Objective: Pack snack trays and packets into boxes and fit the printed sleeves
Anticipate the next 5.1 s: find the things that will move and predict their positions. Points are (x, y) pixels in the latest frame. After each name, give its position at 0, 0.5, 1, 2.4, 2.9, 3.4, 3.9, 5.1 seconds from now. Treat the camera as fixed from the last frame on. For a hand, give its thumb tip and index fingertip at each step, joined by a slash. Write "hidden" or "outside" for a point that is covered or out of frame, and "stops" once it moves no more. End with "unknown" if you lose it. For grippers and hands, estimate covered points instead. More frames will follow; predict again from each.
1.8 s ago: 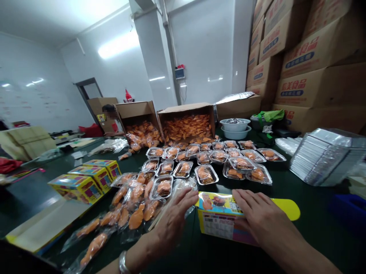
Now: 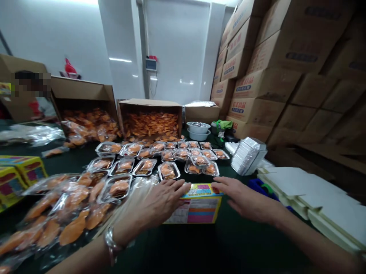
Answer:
yellow printed snack box: (193, 203) (197, 203) (197, 200) (193, 205) (193, 203) (191, 206) (186, 209) (194, 198)
left hand: (183, 200)/(192, 188) (175, 200)/(188, 187) (180, 199)/(189, 185) (178, 201)/(190, 193) (180, 202)/(197, 187) (186, 195)/(198, 191) (154, 206)/(163, 188) (191, 195)/(211, 191)
right hand: (224, 199)/(206, 188) (222, 182)/(218, 188) (221, 180)/(221, 182) (217, 203)/(213, 195) (216, 204)/(217, 191) (219, 203)/(217, 197) (217, 210)/(212, 197) (219, 204)/(217, 191)

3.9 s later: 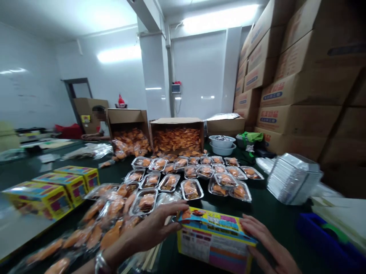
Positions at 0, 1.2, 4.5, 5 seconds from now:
yellow printed snack box: (213, 237) (221, 225) (213, 232) (214, 229)
left hand: (179, 226)/(187, 206) (217, 219)/(242, 219) (192, 219)/(206, 213) (197, 230)/(216, 231)
right hand: (252, 247)/(244, 227) (255, 239)/(250, 221) (248, 266)/(218, 243) (235, 243)/(214, 240)

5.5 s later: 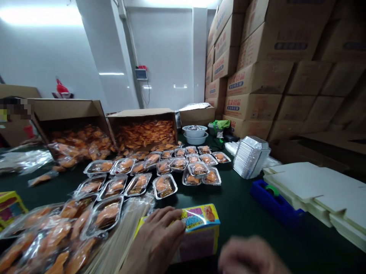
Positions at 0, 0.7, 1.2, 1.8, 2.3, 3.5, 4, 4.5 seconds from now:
yellow printed snack box: (189, 231) (188, 240) (186, 246) (183, 258) (183, 266) (182, 267) outside outside
left hand: (182, 231)/(186, 232) (176, 251)/(182, 217) (191, 247)/(186, 220) (146, 242)/(154, 222) (142, 254)/(146, 219) (138, 264)/(148, 238) outside outside
right hand: (217, 227)/(213, 231) (206, 219)/(202, 202) (206, 219)/(202, 206) (206, 222)/(203, 208) (213, 236)/(209, 211) (209, 226)/(206, 211) unknown

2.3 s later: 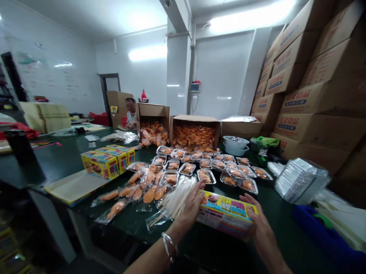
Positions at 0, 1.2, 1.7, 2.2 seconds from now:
yellow printed snack box: (225, 214) (223, 215) (232, 224) (177, 204)
left hand: (202, 195)/(202, 181) (201, 197)/(205, 190) (217, 232)/(215, 214) (140, 210)/(147, 196)

